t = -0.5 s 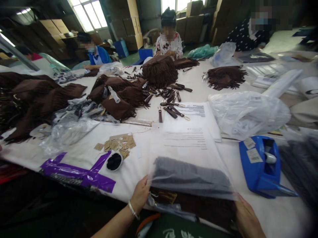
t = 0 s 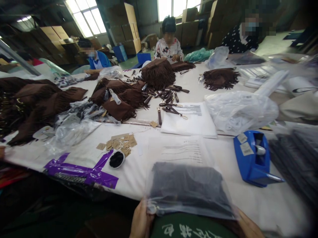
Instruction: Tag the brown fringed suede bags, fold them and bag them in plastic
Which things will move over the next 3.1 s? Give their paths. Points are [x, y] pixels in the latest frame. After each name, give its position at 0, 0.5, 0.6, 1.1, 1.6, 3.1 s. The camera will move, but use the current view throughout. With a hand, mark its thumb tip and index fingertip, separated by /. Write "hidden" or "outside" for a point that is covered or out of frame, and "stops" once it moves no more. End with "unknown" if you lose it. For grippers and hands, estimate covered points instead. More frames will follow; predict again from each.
brown fringed suede bag: [188, 189] [188, 189] [189, 180] [194, 163] [193, 155] [182, 152]
translucent plastic packaging bag: [186, 177] [187, 182] [188, 175] [192, 162] [185, 160] [187, 168]
left hand: [151, 196]/[153, 195] [150, 203]/[154, 204] [153, 188]/[157, 189] [161, 172]/[165, 174] [162, 181]/[164, 181] [211, 175]/[213, 170]
right hand: [234, 213]/[224, 205] [238, 218]/[226, 208] [236, 209]/[224, 199] [199, 211]/[191, 192] [175, 158]/[169, 150] [236, 211]/[232, 191]

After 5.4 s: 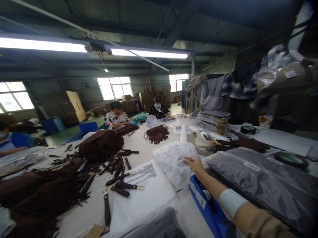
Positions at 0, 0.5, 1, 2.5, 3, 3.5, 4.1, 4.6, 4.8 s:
translucent plastic packaging bag: [161, 225] [161, 225] hidden outside outside outside outside outside outside
plastic-wrapped strap: hidden [182, 224] outside hidden hidden hidden hidden hidden hidden
right hand: [185, 159]/[184, 159] [177, 208]/[176, 212] outside unknown

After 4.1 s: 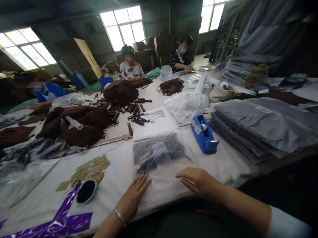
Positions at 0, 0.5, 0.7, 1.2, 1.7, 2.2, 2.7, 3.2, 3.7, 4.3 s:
brown fringed suede bag: [159, 152] [159, 152] [159, 152] [164, 162] [166, 169] [165, 169] [161, 170] [162, 170] [164, 169] [165, 169]
piece of clear tape: hidden hidden hidden hidden hidden hidden [212, 136] [221, 141] [221, 147] [167, 154]
left hand: [134, 197]/[151, 181] [136, 200]/[143, 185] [133, 182]/[135, 179] [133, 183]/[134, 183] [153, 172]/[152, 168] [159, 165]/[158, 168] stops
right hand: [187, 182]/[178, 178] [202, 177]/[189, 165] [197, 168]/[190, 165] [196, 167]/[196, 168] [194, 166]/[196, 170] [203, 157]/[203, 162] [217, 136]/[211, 138] [224, 139]/[219, 138] [224, 150]/[230, 142] [172, 164]/[162, 148]

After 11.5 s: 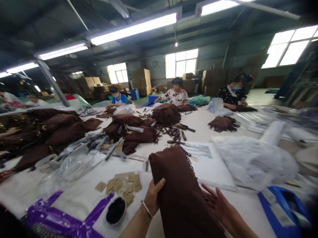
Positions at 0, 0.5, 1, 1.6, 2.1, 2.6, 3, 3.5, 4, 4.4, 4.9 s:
brown fringed suede bag: [181, 192] [207, 195] outside [221, 212] outside outside outside stops
left hand: [164, 179]/[165, 171] [171, 175]/[180, 170] unknown

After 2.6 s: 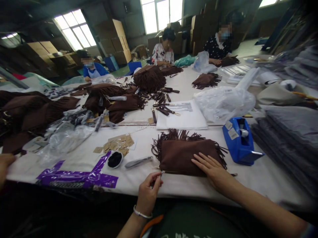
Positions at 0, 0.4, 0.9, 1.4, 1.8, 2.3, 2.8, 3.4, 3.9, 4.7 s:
plastic-wrapped wrist strap: [138, 162] [138, 162] [147, 180] [168, 225] [173, 186] [166, 170] [165, 172] [164, 176] [173, 185] [186, 199]
left hand: [161, 178]/[162, 175] [162, 180]/[165, 176] [140, 184]/[141, 183] [169, 187]/[170, 191] [176, 183]/[175, 185] [160, 169]/[172, 169] [158, 150]/[165, 148] [154, 151]/[158, 146] [188, 167]/[183, 151] [197, 168]/[211, 159]
right hand: [207, 172]/[191, 161] [169, 176]/[167, 160] [177, 173]/[168, 163] [178, 171]/[167, 163] [176, 186]/[167, 166] [181, 169]/[168, 159] [184, 175]/[168, 162] [179, 177]/[166, 167] [178, 186]/[170, 173] [232, 181]/[220, 177]

